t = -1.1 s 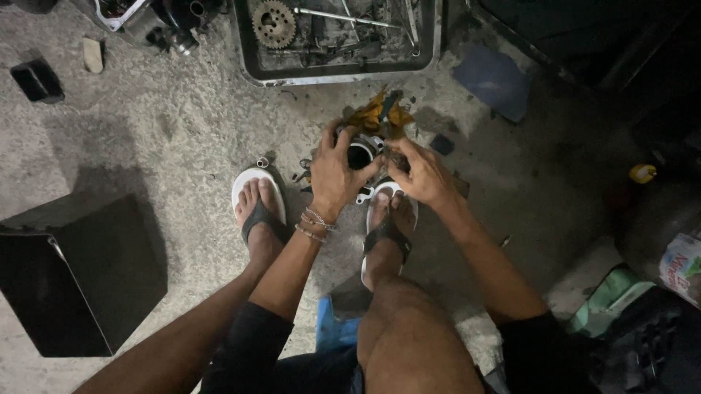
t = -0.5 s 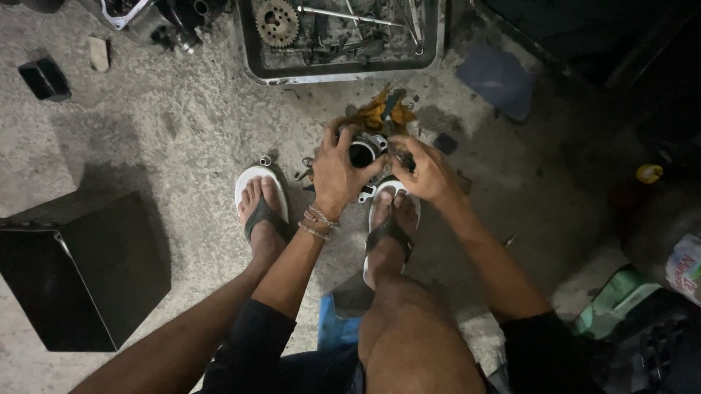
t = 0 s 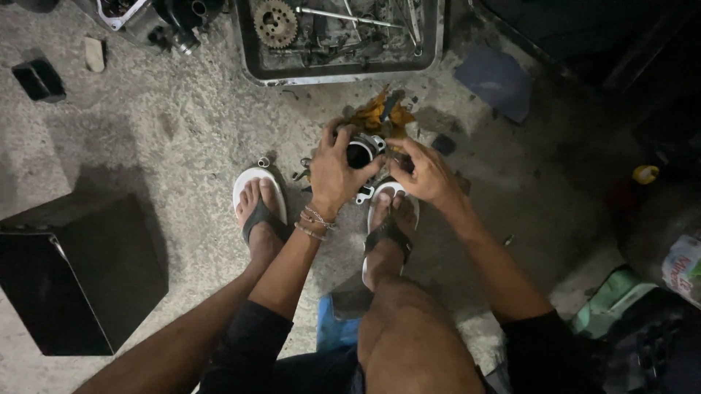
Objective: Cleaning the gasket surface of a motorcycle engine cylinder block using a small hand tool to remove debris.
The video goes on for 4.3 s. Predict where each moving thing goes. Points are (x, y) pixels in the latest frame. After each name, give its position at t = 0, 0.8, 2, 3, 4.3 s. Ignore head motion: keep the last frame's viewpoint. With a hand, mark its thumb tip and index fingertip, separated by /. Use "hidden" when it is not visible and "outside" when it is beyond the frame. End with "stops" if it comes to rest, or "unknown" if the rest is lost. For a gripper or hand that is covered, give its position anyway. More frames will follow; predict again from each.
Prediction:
yellow-handled scraper knife: (428, 173) hidden (491, 170) stops
small dark sandpaper piece: (442, 144) (442, 144) (390, 148) (386, 139) (376, 160)
left hand: (385, 159)/(356, 131) (388, 149)/(358, 130) (376, 173)/(340, 117) (380, 173)/(345, 121) (371, 173)/(347, 113)
right hand: (388, 161)/(384, 140) (458, 124)/(465, 119) (387, 148)/(397, 144) (376, 133)/(387, 136) (373, 165)/(371, 154)

